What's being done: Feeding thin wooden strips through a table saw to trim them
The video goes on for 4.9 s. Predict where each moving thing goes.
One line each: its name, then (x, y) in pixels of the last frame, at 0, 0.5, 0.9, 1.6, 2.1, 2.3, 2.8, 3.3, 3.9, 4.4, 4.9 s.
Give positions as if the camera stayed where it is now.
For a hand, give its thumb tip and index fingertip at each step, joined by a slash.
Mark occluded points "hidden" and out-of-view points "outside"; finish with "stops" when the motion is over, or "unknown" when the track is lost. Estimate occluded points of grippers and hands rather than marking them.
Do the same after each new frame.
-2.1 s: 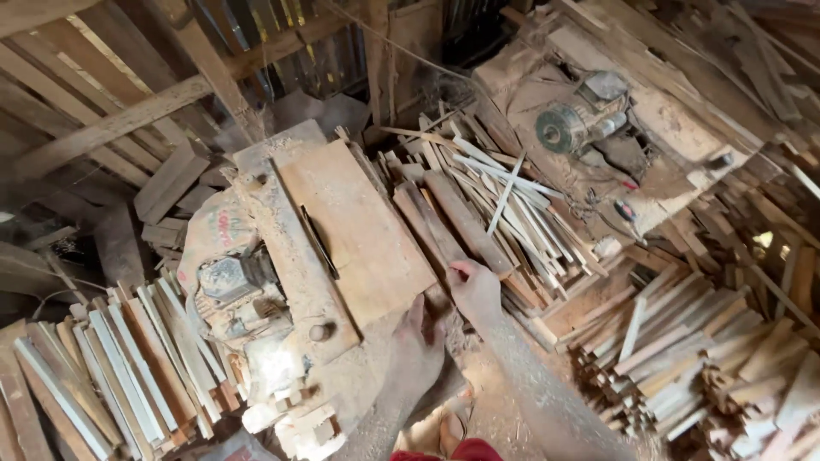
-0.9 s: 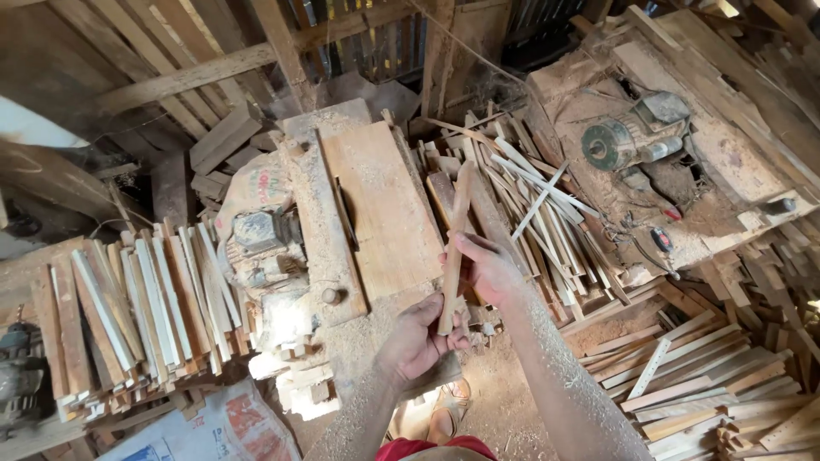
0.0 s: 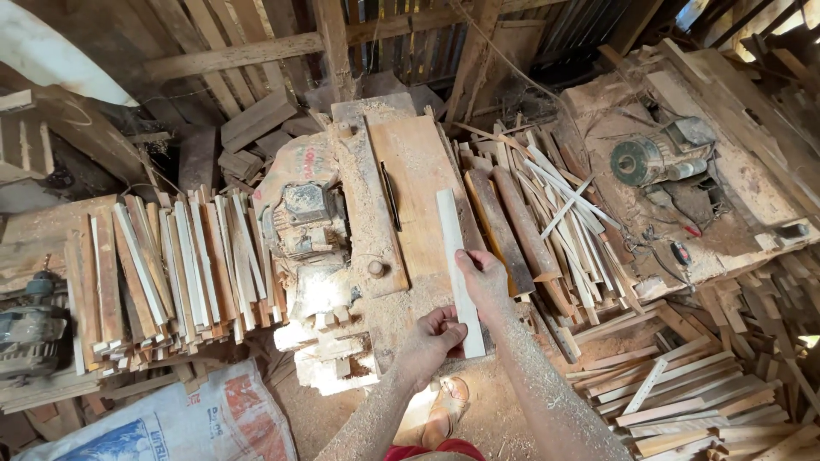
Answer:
white and tan wooden strip: (459, 271) (448, 286) (443, 291) (418, 290) (410, 266) (406, 254) (397, 216) (422, 305) (423, 302) (411, 274) (399, 234)
left hand: (463, 326)/(470, 314) (468, 341)/(459, 333) (409, 319)/(408, 301) (442, 368)/(410, 320) (429, 362)/(421, 302) (413, 338)/(415, 286) (416, 286)/(400, 245) (439, 350)/(435, 370) (445, 357)/(417, 322) (427, 372)/(420, 306) (418, 315)/(411, 278)
right hand: (460, 252)/(459, 258) (446, 265)/(447, 263) (451, 283)/(439, 251) (415, 276)/(419, 284) (407, 254)/(411, 261) (410, 257)/(412, 262) (403, 235)/(408, 234) (447, 318)/(434, 286) (416, 287)/(417, 290) (410, 256)/(411, 261) (405, 253)/(409, 251)

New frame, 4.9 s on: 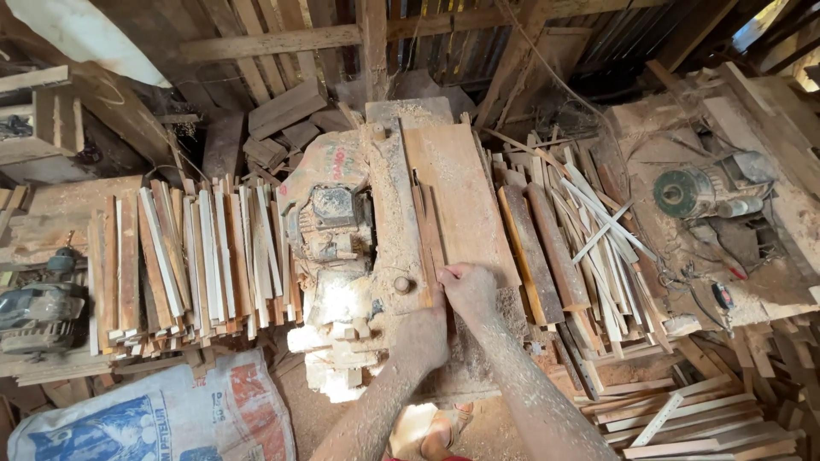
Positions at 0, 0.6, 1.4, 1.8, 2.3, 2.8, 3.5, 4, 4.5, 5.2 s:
white and tan wooden strip: (430, 254) (448, 324) (464, 328) (439, 316) (430, 282) (423, 241) (439, 332) (452, 283) (435, 309) (426, 261)
left hand: (443, 341)/(439, 300) (462, 388)/(456, 387) (479, 387)/(476, 382) (470, 406)/(439, 350) (444, 370)/(440, 317) (444, 317)/(438, 306) (464, 409)/(443, 410) (452, 370)/(444, 384) (470, 424)/(445, 352) (432, 346)/(436, 297)
right hand: (434, 273)/(438, 271) (448, 343)/(461, 331) (461, 334)/(462, 341) (436, 294)/(433, 291) (436, 276)/(428, 286) (430, 268)/(432, 273) (463, 365)/(449, 348) (450, 288)/(448, 284) (430, 290)/(437, 312) (433, 285)/(435, 303)

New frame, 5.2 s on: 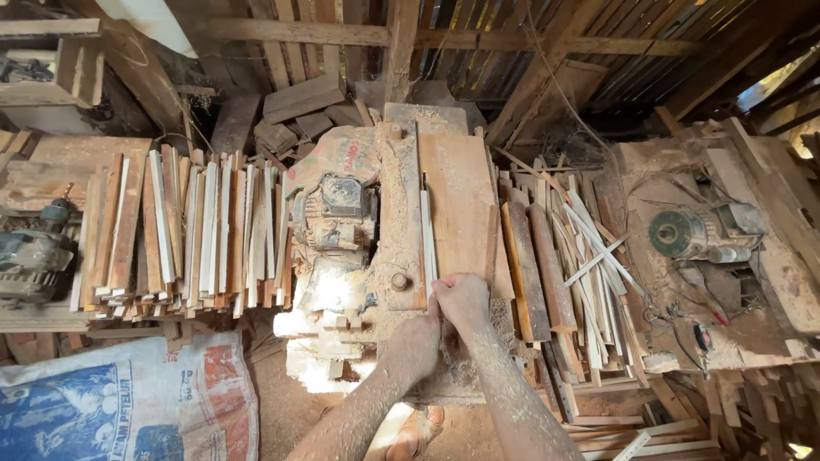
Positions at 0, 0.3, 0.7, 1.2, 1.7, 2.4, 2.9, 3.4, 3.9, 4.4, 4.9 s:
white and tan wooden strip: (429, 260) (427, 242) (436, 315) (547, 254) (500, 257) (368, 238) (189, 222) (196, 212) hidden hidden hidden
narrow brown wooden offcut: (492, 261) (492, 261) (492, 261) (492, 261) (492, 268) (380, 244) (220, 228) hidden hidden hidden hidden
left hand: (423, 344)/(434, 297) (433, 310)/(432, 306) (450, 387)/(436, 379) (533, 335)/(528, 324) (491, 338)/(487, 327) (383, 316)/(373, 318) (201, 273)/(200, 273) (195, 277)/(192, 262) (458, 301)/(466, 273) (540, 325)/(529, 301) (538, 326)/(532, 329)
right hand: (432, 284)/(433, 303) (428, 260)/(431, 263) (438, 353)/(439, 364) (566, 295)/(557, 303) (503, 297)/(527, 320) (387, 290)/(383, 294) (209, 254)/(215, 255) (204, 262)/(212, 257) (465, 275)/(463, 266) (570, 301)/(573, 300) (578, 294)/(598, 290)

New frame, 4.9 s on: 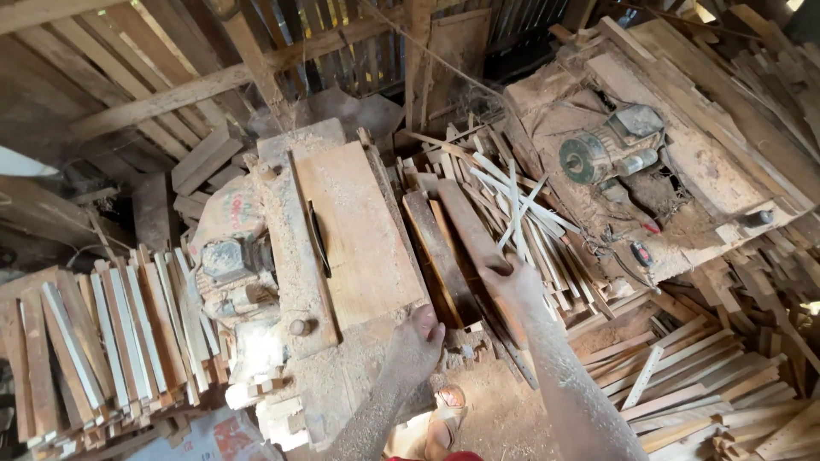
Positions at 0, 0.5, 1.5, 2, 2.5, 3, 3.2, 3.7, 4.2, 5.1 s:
yellow and dark red wooden strip: (441, 257) (443, 260) (458, 251) (463, 266) (442, 256) (390, 309) (373, 326) (333, 344) (331, 321) (318, 269)
left hand: (438, 325)/(432, 330) (436, 326)/(431, 307) (442, 330)/(433, 319) (434, 321)/(432, 314) (475, 304)/(456, 300) (403, 343)/(413, 342) (383, 361)/(387, 361) (370, 408)/(327, 372) (362, 430)/(349, 358) (338, 339)/(323, 294)
right hand: (480, 271)/(505, 256) (450, 277)/(446, 277) (458, 310)/(471, 318) (475, 298)/(483, 302) (454, 307)/(456, 327) (397, 297)/(400, 286) (365, 305)/(373, 316) (332, 331)/(335, 331) (327, 310)/(333, 302) (329, 282)/(335, 277)

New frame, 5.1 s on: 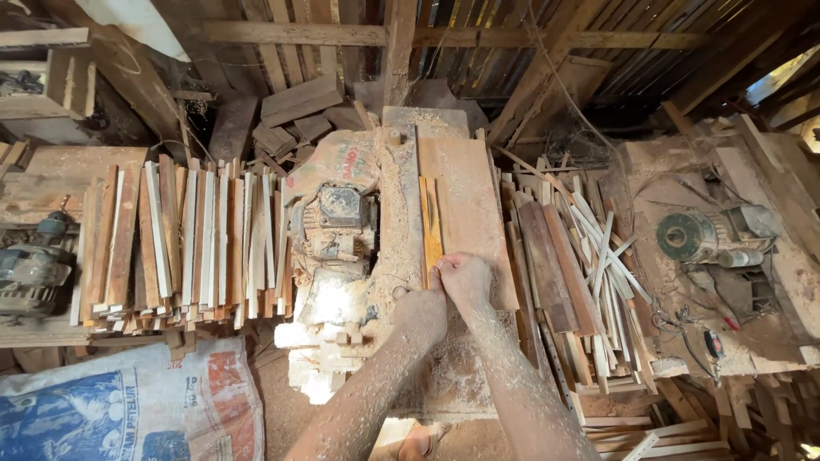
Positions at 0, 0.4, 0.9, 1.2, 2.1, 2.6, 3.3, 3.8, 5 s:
yellow and dark red wooden strip: (432, 246) (438, 337) (465, 298) (439, 337) (434, 291) (434, 271) (432, 247) (438, 328) (306, 269)
left hand: (436, 319)/(431, 271) (442, 395)/(439, 408) (449, 372)/(454, 363) (460, 431)/(430, 368) (441, 393)/(439, 332) (444, 364)/(437, 305) (440, 323)/(434, 299) (440, 407)/(433, 368) (301, 357)/(294, 345)
right hand: (437, 262)/(440, 259) (449, 359)/(445, 360) (469, 294)/(461, 300) (441, 324)/(446, 347) (436, 285)/(438, 283) (440, 295)/(438, 310) (435, 266)/(440, 264) (441, 358)/(446, 366) (305, 323)/(302, 307)

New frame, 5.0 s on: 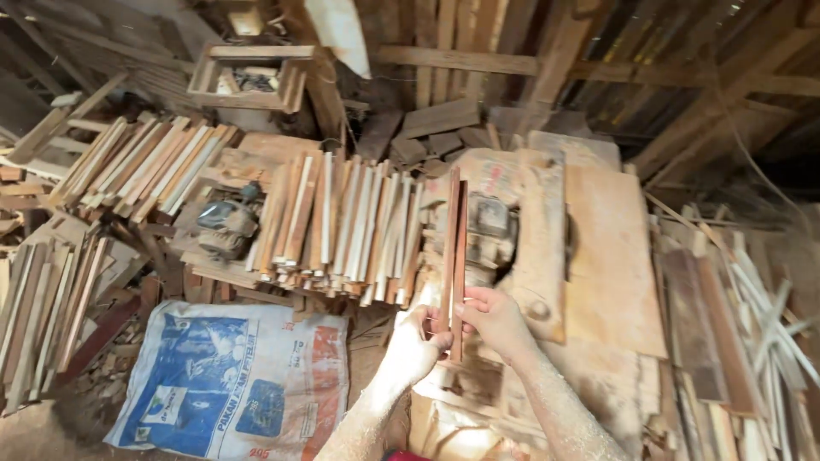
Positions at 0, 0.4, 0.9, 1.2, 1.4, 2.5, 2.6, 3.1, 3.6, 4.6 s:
yellow and dark red wooden strip: (455, 262) (358, 235) (341, 210) stops
pinkish brown wooden plank: (726, 333) hidden hidden hidden hidden (749, 333) (739, 331) (734, 336) stops
left hand: (450, 337)/(445, 325) (327, 277)/(317, 266) (323, 254)/(312, 240) (395, 265)/(402, 258) (486, 302)/(492, 281) (664, 380)/(636, 358) (672, 386)/(650, 363) (671, 389)/(655, 370) (672, 401)/(662, 382) (683, 425)/(666, 424)
right hand: (458, 308)/(453, 294) (350, 256)/(356, 250) (335, 234)/(345, 229) (389, 250)/(398, 243) (487, 279)/(490, 269) (773, 372)/(769, 400) (781, 376)/(796, 378) (662, 412)/(670, 406) (705, 416)/(691, 418) (656, 458)/(659, 444)

